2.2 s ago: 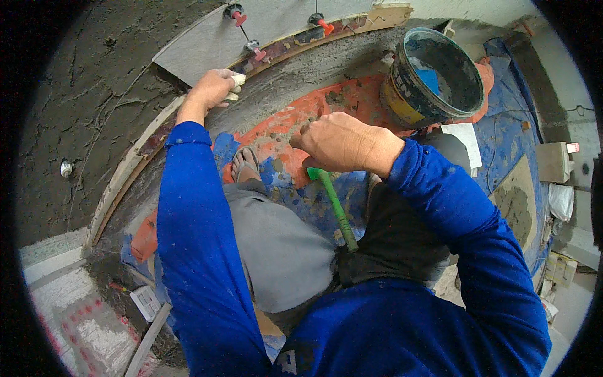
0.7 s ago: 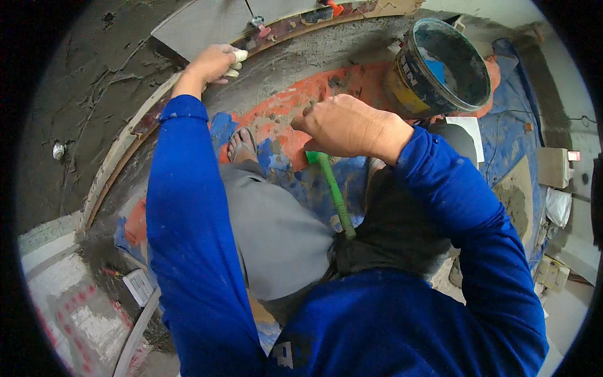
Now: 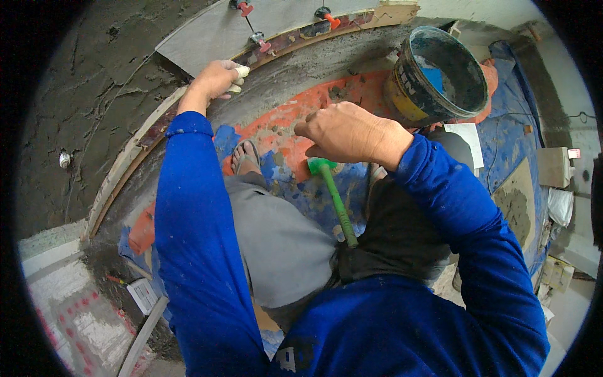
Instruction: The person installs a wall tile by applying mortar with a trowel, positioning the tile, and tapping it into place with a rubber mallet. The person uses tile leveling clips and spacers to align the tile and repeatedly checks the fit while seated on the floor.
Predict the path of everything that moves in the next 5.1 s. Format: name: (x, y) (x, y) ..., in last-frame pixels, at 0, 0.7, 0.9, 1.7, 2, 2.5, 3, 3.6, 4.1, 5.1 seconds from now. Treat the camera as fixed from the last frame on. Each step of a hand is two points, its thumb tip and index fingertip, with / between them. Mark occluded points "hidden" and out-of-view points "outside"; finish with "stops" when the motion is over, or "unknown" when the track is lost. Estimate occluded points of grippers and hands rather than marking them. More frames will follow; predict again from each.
left hand: (240, 72)/(243, 71) (243, 71)/(243, 70) (243, 71)/(242, 70) (244, 76)/(244, 71) (247, 79)/(247, 77) (242, 80)/(246, 77) (249, 80)/(249, 79) (245, 84)/(246, 81) (245, 83)/(246, 81) (240, 82)/(243, 79)
right hand: (311, 154)/(307, 133) (316, 130)/(313, 111) (319, 118)/(317, 98) (333, 99)/(332, 78) (318, 122)/(322, 110) (316, 127)/(316, 117) (312, 129)/(311, 111) (313, 130)/(316, 113) (313, 131)/(310, 110) (315, 135)/(309, 113)

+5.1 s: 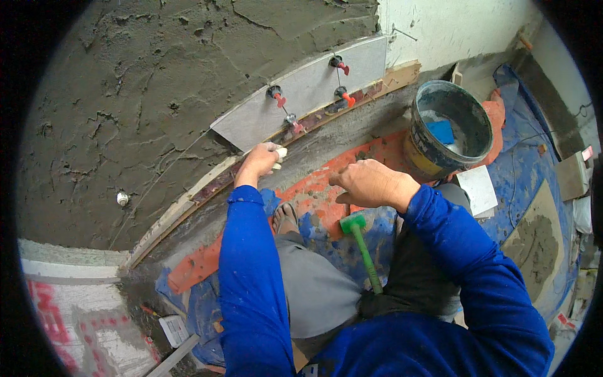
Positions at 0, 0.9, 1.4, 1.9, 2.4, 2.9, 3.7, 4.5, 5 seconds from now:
pointed trowel with blue and white handle: (492, 299) (492, 299) (492, 299) (492, 299) (465, 305) (549, 266) (541, 240) (545, 286) (534, 286)
trowel with orange handle: (495, 267) (495, 267) (495, 267) (495, 267) (495, 267) (495, 267) (498, 261) (497, 299) (500, 321)
left hand: (279, 154)/(281, 150) (273, 157)/(274, 154) (289, 189)/(290, 170) (271, 216)/(276, 211) (248, 205)/(247, 202) (490, 269)/(499, 233) (486, 262)/(487, 249) (494, 284)/(491, 282) (477, 268)/(490, 258)
right hand: (342, 201)/(337, 183) (358, 224)/(358, 215) (414, 99)/(417, 96) (479, 266)/(483, 266) (448, 300)/(449, 307) (505, 238)/(501, 238) (491, 262)/(491, 265) (482, 303)/(493, 299) (489, 324)/(499, 322)

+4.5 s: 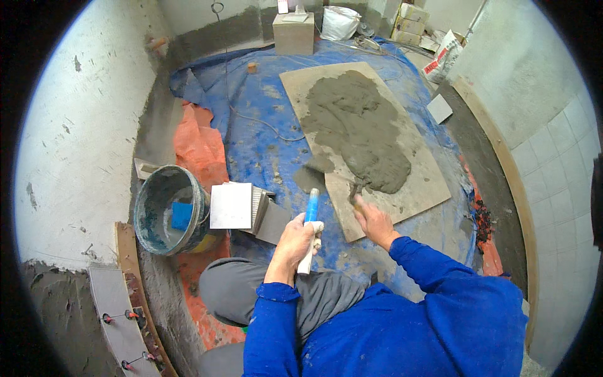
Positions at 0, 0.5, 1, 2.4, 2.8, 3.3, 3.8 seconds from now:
pointed trowel with blue and white handle: (313, 198) (310, 203) (309, 195) (138, 376) outside outside (123, 351)
trowel with orange handle: (357, 196) (385, 194) (374, 208) hidden hidden hidden hidden
left hand: (321, 224)/(319, 224) (302, 235)/(297, 214) (308, 226)/(298, 206) (227, 335)/(214, 329) (213, 328)/(199, 316) (214, 329)/(202, 323) (217, 331)/(203, 323)
right hand: (357, 214)/(358, 197) (385, 207)/(389, 191) (372, 209)/(370, 211) (147, 371)/(134, 364) (154, 374)/(142, 371) (146, 369)/(139, 364) (131, 343)/(124, 336)

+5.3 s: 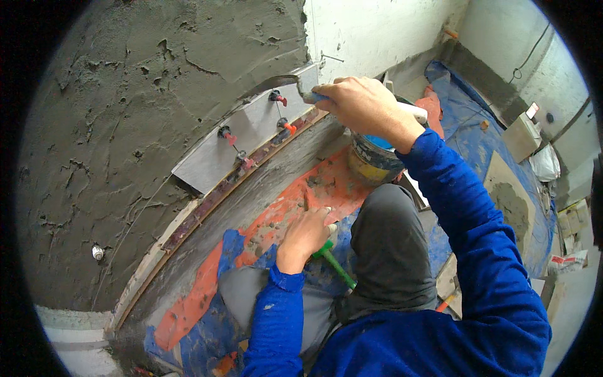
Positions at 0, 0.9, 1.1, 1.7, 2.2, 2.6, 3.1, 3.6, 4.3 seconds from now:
pointed trowel with blue and white handle: (312, 96) (336, 55) (340, 55) (375, 73) (364, 109) (367, 110) (373, 110) (376, 111) (381, 110)
left hand: (331, 227)/(325, 211) (331, 227)/(323, 210) (332, 227)/(324, 209) (332, 229)/(325, 210) (318, 233)/(316, 220) (292, 221)/(287, 212) (155, 191)/(162, 186) (149, 195)/(154, 187) (153, 201)/(161, 195)
right hand: (324, 104)/(327, 98) (341, 55)/(343, 53) (346, 51)/(351, 50) (383, 74)/(375, 85) (350, 115)/(351, 122) (352, 115)/(354, 121) (358, 118)/(358, 121) (362, 118)/(361, 121) (366, 115)/(370, 119)

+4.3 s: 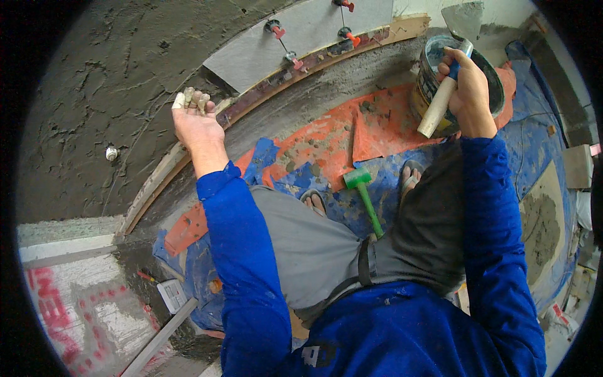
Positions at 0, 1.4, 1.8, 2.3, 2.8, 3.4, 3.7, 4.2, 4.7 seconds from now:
left hand: (177, 96)/(188, 90) (186, 88)/(193, 75) (189, 85)/(196, 76) (180, 92)/(190, 75) (176, 95)/(186, 74) (190, 90)/(200, 83) (196, 88)/(206, 83) stops

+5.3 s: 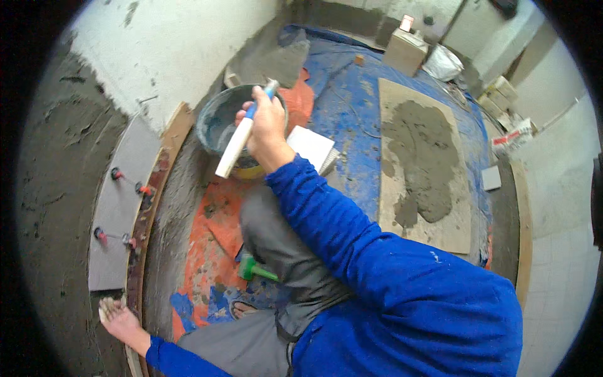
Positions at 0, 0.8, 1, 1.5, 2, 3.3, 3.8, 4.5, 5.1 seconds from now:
pointed trowel with blue and white handle: (269, 90) (396, 210) (390, 215) (393, 223) stops
left hand: (100, 310)/(101, 298) (126, 350)/(122, 338) outside/(138, 372) (158, 257)/(154, 248) (186, 245)/(182, 242) (122, 300)/(116, 299) (106, 293)/(107, 291) (104, 287)/(105, 290) (108, 290)/(108, 294)
right hand: (256, 96)/(258, 101) (388, 212)/(391, 213) (385, 191)/(393, 186) (190, 174)/(185, 165) (201, 236)/(196, 229) (179, 227)/(183, 219) (162, 228)/(166, 221) (171, 199)/(172, 195) (178, 177)/(182, 175)

